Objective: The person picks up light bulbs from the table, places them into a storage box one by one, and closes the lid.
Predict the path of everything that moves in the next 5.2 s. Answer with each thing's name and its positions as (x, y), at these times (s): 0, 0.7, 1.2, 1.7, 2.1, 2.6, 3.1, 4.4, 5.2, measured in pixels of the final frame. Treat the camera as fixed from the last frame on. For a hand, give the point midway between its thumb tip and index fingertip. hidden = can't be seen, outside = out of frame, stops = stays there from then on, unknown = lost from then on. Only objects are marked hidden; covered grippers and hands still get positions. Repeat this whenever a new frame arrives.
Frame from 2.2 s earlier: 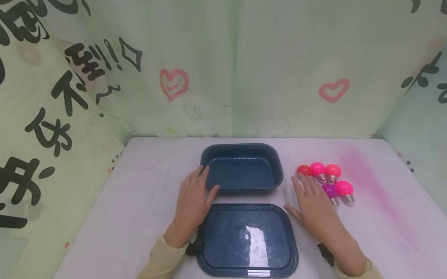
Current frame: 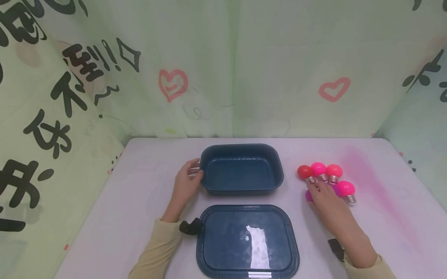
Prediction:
purple light bulb: (309, 195) (308, 195) (305, 189) (301, 183) (296, 178) (285, 170) (272, 163) (240, 162) (227, 162)
right hand: (312, 196) (311, 196) (308, 193) (304, 187) (299, 182) (289, 173) (276, 165) (243, 162) (231, 163)

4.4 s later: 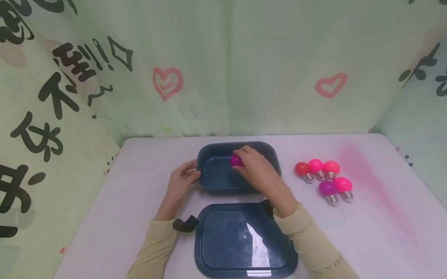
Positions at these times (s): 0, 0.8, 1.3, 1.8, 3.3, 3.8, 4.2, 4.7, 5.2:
purple light bulb: (236, 161) (223, 162) (217, 164) (212, 167) (209, 174) stops
right hand: (239, 161) (227, 162) (221, 163) (218, 165) (223, 163) (232, 160) (238, 161) (253, 161) (263, 162)

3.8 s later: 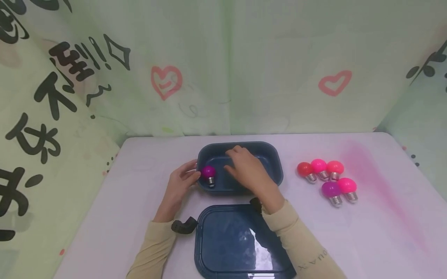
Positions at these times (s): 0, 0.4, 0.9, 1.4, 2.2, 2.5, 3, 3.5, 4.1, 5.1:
red light bulb: (305, 170) (305, 170) (305, 170) (305, 170) (305, 170) (305, 170) (305, 170) (302, 169) (300, 171) (294, 164)
right hand: (232, 160) (239, 162) (254, 162) (264, 162) (287, 160) (293, 161) (300, 165) (302, 169) (301, 170) (295, 164)

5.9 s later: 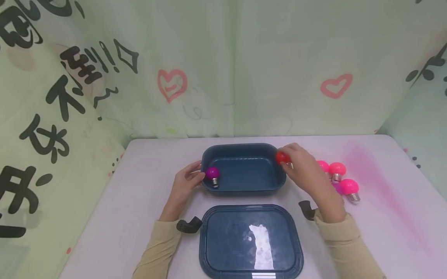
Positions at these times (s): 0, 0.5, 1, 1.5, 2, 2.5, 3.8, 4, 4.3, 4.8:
red light bulb: (282, 158) (269, 160) (254, 165) (242, 168) (234, 170) (229, 170) (228, 174) stops
right hand: (285, 160) (273, 161) (259, 164) (246, 168) (239, 169) (234, 170) (256, 166) (262, 163) (270, 160) (283, 159)

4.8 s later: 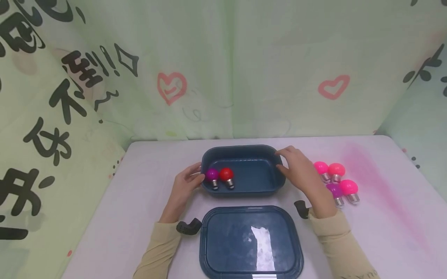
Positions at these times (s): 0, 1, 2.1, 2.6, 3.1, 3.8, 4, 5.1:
hot pink light bulb: (321, 169) hidden (315, 166) (312, 168) (305, 162) (288, 159) (281, 159) (251, 165)
right hand: (282, 161) (309, 161) (318, 165) (315, 167) (307, 161) (292, 158) (285, 158) (256, 163)

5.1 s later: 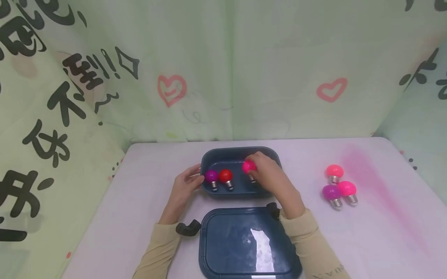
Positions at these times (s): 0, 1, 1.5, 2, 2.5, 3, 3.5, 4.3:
hot pink light bulb: (249, 169) (239, 177) stops
right hand: (255, 167) (244, 174) (246, 173) (264, 166) (283, 164) (300, 163) (314, 165) (324, 171)

